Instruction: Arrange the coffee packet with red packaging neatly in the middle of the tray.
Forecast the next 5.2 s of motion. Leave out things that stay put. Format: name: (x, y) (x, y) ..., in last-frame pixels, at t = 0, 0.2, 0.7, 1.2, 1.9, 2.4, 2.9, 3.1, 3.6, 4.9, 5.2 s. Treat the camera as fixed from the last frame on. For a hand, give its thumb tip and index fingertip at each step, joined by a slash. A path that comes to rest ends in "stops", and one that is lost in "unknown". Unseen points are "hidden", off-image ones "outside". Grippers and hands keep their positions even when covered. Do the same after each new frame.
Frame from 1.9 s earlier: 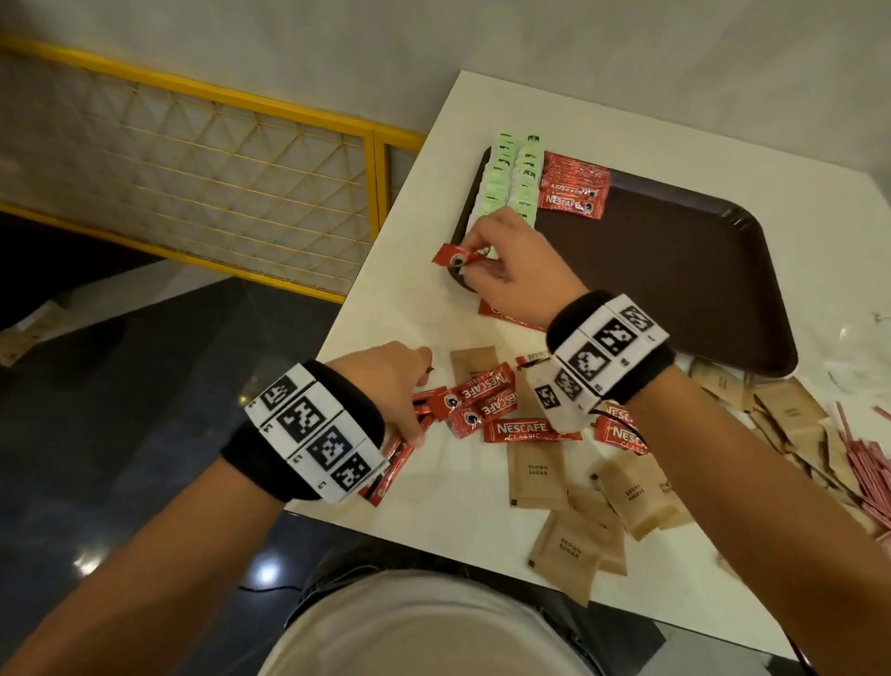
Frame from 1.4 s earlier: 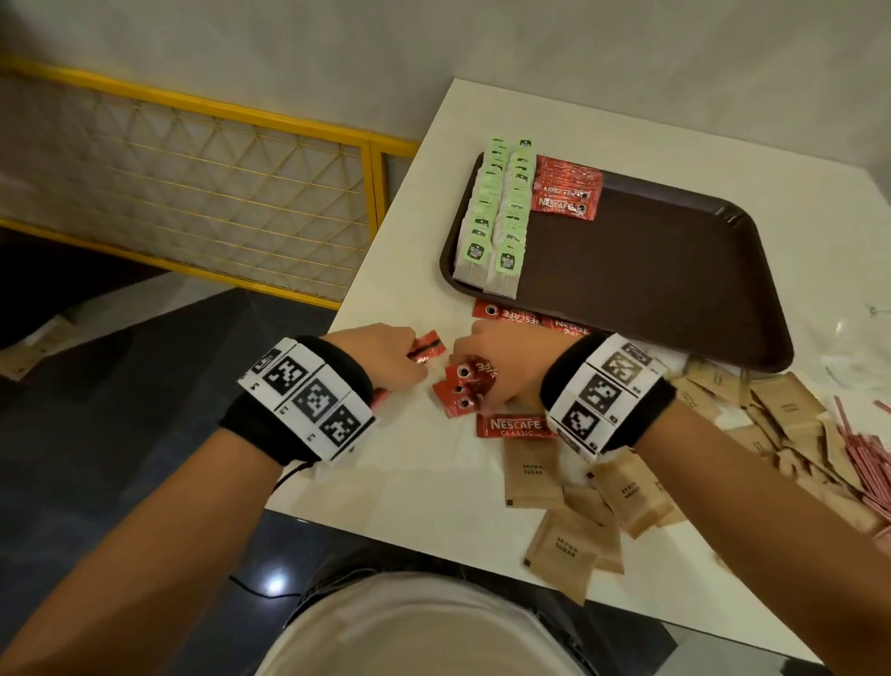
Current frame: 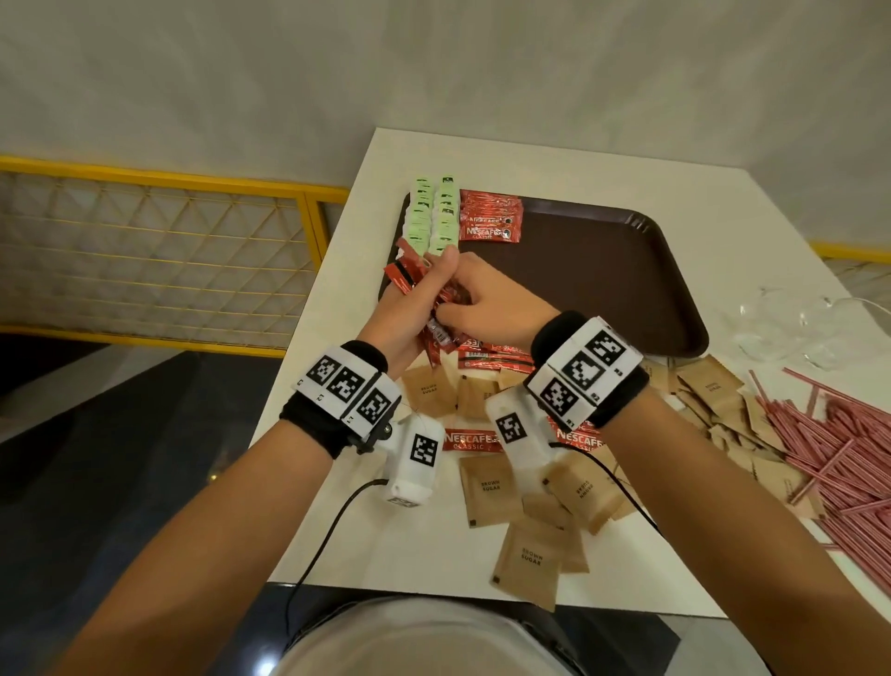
bunch of red Nescafe sachets: (425, 295) (415, 296) (402, 302) (391, 308) (426, 321) (430, 315) (408, 308) (413, 307) (432, 293) (418, 251) (412, 250)
red Nescafe sachet: (480, 346) (480, 346) (480, 346) (451, 360) (495, 308) hidden hidden hidden hidden hidden hidden
red Nescafe sachet: (497, 362) (497, 362) (497, 362) (497, 362) (497, 362) (497, 362) (490, 350) (489, 297) (485, 269) (488, 210) (483, 210)
left hand: (458, 249)/(446, 249) (422, 256)/(439, 261) (414, 258)/(423, 270) (417, 284)/(413, 288) (452, 307)/(452, 295) (460, 304)/(460, 288) (427, 292)/(432, 279) (439, 285)/(443, 282) (464, 288)/(462, 270) (437, 220)/(439, 218) (428, 220)/(432, 219)
right hand: (428, 306)/(411, 268) (462, 292)/(448, 263) (494, 361)/(478, 347) (469, 369)/(469, 356) (479, 275)/(475, 254) (477, 274)/(468, 267) (488, 362)/(490, 352) (488, 318)/(496, 308) (470, 308)/(477, 281) (494, 237)/(493, 234) (499, 233)/(494, 230)

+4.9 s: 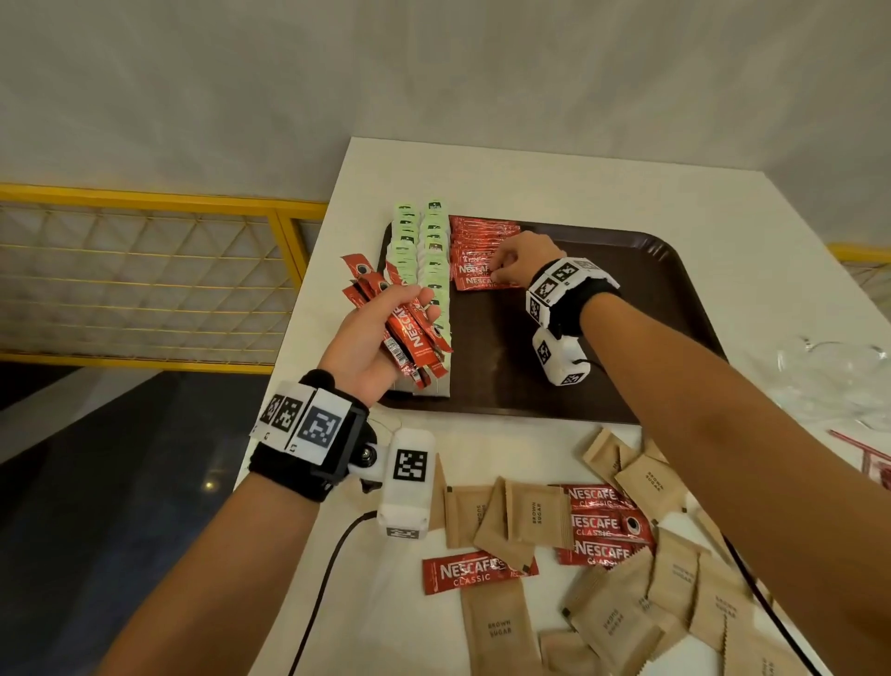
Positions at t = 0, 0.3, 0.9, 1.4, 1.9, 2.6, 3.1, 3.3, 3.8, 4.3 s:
left hand: (423, 285)/(425, 282) (412, 285)/(416, 283) (405, 292)/(410, 294) (406, 292)/(411, 293) (415, 291)/(419, 291) (414, 292)/(419, 292) (412, 292)/(415, 294) (408, 290)/(412, 293) (414, 291)/(415, 289) (427, 278)/(438, 280)
right hand: (491, 277)/(489, 273) (497, 273)/(491, 269) (505, 291)/(510, 279) (501, 283)/(511, 267) (504, 285)/(512, 266) (479, 282)/(477, 270) (483, 276)/(484, 265) (481, 269)/(484, 259) (477, 270)/(482, 259) (437, 307)/(437, 287)

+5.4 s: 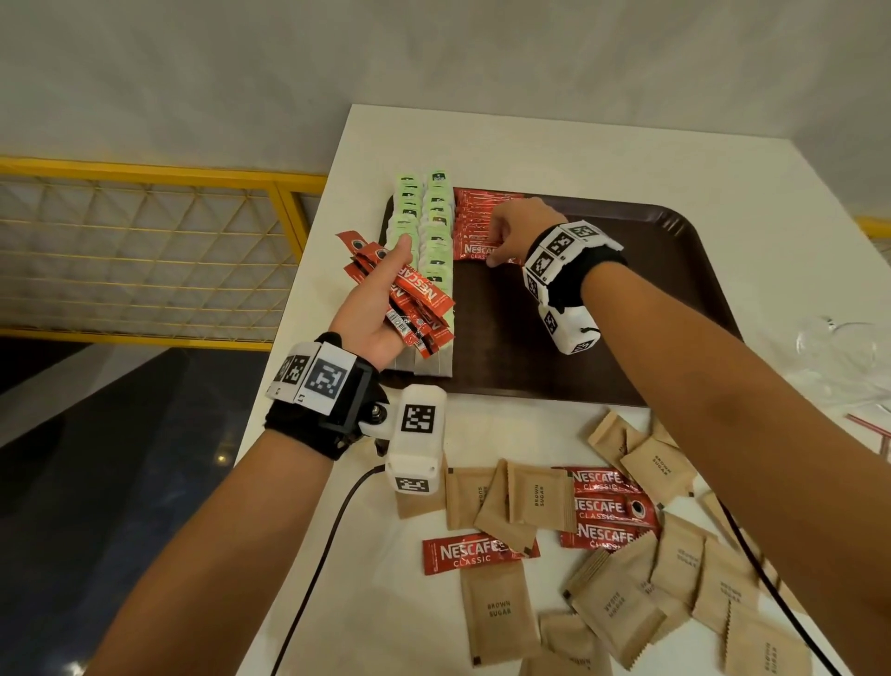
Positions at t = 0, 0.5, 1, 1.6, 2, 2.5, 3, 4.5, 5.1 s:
bunch of red Nescafe sachets: (404, 295) (422, 292) (418, 284) (400, 282) (389, 284) (395, 286) (414, 287) (392, 300) (388, 300)
red Nescafe sachet: (483, 251) (489, 256) (498, 263) (498, 263) hidden hidden hidden hidden hidden
red Nescafe sachet: (418, 283) (446, 289) (484, 253) (512, 273) (489, 261) (488, 260) (492, 267) (492, 267) hidden
red Nescafe sachet: hidden hidden hidden hidden hidden hidden (436, 294) (487, 265) (487, 267)
left hand: (414, 244)/(421, 247) (435, 229)/(449, 245) (457, 263)/(445, 255) (431, 254)/(415, 251) (410, 243)/(415, 250) (416, 244)/(419, 252) (425, 232)/(445, 237) (406, 251)/(407, 265) (403, 252)/(403, 271)
right hand: (489, 262)/(495, 240) (431, 282)/(430, 273) (477, 224)/(476, 220) (512, 275)/(509, 262) (491, 267)/(492, 252) (489, 265)/(493, 245) (419, 266)/(431, 261) (498, 264)/(493, 256) (491, 275)/(490, 245)

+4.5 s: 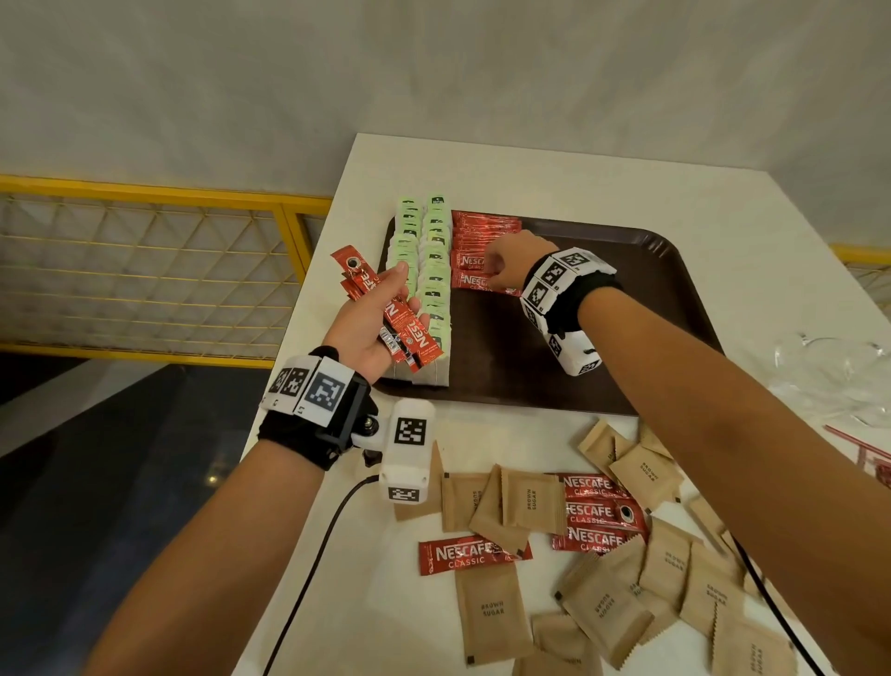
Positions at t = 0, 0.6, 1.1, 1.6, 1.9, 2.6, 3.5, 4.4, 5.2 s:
red Nescafe sachet: (483, 282) (483, 284) (482, 280) (488, 291) (488, 291) (499, 310) (482, 284) (482, 285) (486, 277)
right hand: (493, 281)/(489, 274) (487, 291)/(486, 264) (489, 287)/(484, 266) (491, 283)/(487, 262) (493, 282)/(495, 268) (503, 312)/(496, 298) (485, 290)/(490, 273) (492, 293)/(493, 269) (491, 282)/(495, 266)

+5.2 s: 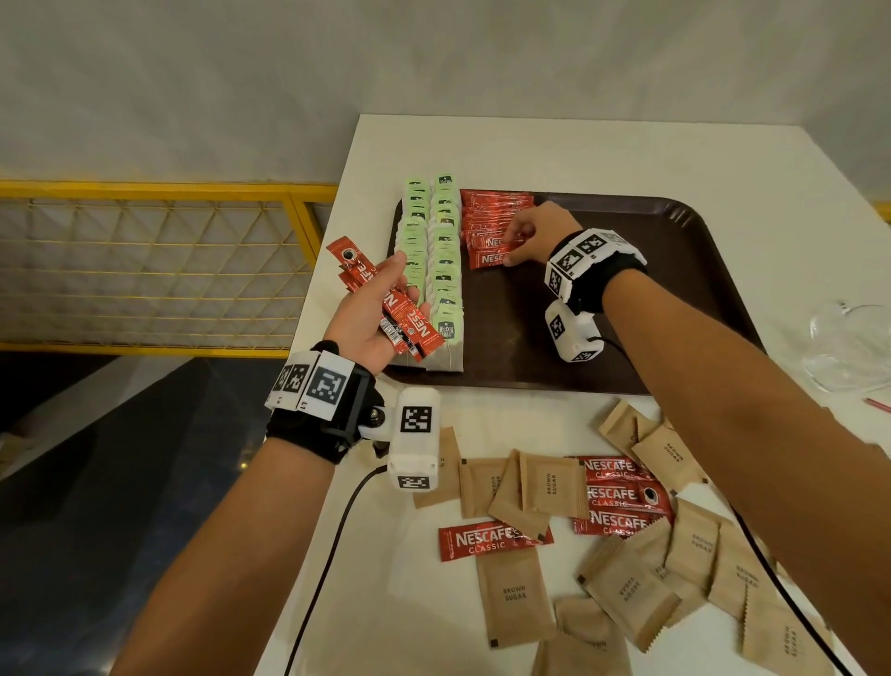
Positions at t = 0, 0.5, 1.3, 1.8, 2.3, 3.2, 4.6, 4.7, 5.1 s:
bunch of red Nescafe sachets: (390, 301) (393, 298) (398, 297) (414, 297) (414, 296) (422, 299) (418, 273) (416, 269) (408, 285)
red Nescafe sachet: hidden hidden hidden hidden hidden hidden (485, 252) (487, 257) (497, 267)
left hand: (406, 257)/(405, 273) (409, 253)/(408, 270) (417, 253)/(415, 271) (431, 250)/(436, 257) (433, 251)/(437, 259) (440, 253)/(443, 266) (454, 262)/(452, 245) (451, 250)/(445, 235) (431, 249)/(424, 250)
right hand: (504, 263)/(507, 245) (503, 261)/(508, 240) (495, 257)/(506, 231) (506, 281)/(525, 226) (515, 280)/(535, 230) (511, 271)/(523, 232) (519, 244)/(517, 234) (525, 256)/(524, 249) (528, 272)/(534, 262)

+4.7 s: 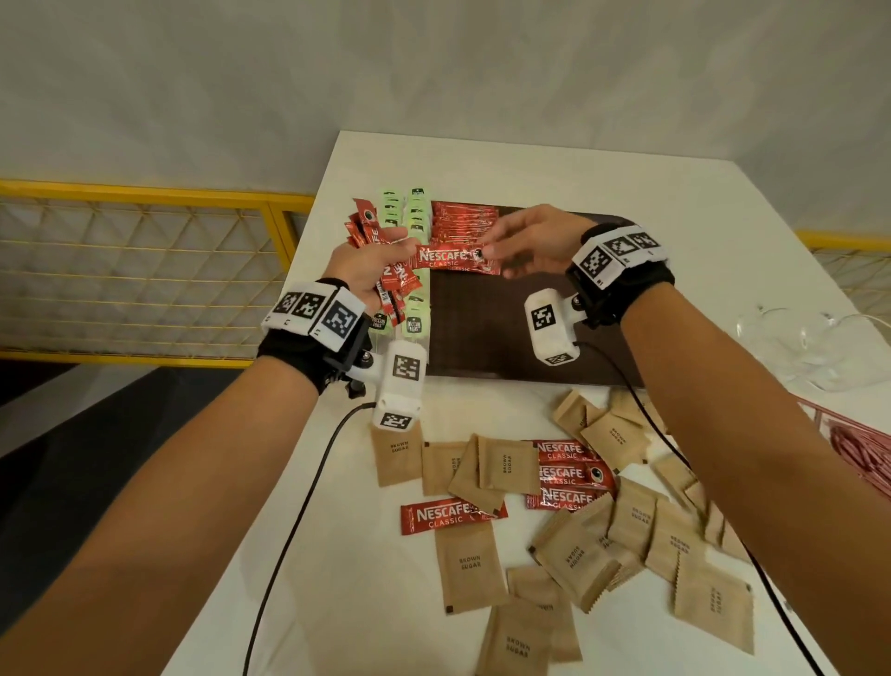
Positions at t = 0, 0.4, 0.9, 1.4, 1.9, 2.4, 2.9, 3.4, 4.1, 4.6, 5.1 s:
bunch of red Nescafe sachets: (386, 265) (378, 279) (379, 283) (391, 286) (393, 296) (373, 287) (360, 286) (368, 285) (401, 283) (413, 315) (395, 306)
red Nescafe sachet: (451, 256) (462, 270) (463, 272) (463, 269) (463, 269) (463, 269) (463, 269) (463, 269) (463, 269) hidden hidden
red Nescafe sachet: hidden hidden hidden (406, 282) (425, 262) (461, 250) (464, 277) (464, 281) (470, 285) stops
red Nescafe sachet: hidden hidden hidden hidden hidden hidden hidden hidden (402, 264) (435, 239) (458, 277)
left hand: (419, 249)/(413, 235) (400, 247)/(393, 247) (401, 249)/(395, 251) (398, 231)/(420, 242) (433, 265)/(423, 260) (388, 241)/(391, 250) (373, 240)/(375, 252) (377, 237)/(384, 255) (401, 246)/(411, 242) (436, 265)/(442, 251) (419, 267)/(421, 256)
right hand: (485, 257)/(484, 249) (491, 275)/(496, 266) (486, 270)/(497, 258) (404, 247)/(414, 244) (426, 239)/(434, 230) (496, 253)/(490, 246) (489, 277)/(494, 270) (489, 275)/(496, 269) (438, 235)/(451, 245) (436, 254)/(441, 243) (478, 279)/(474, 269)

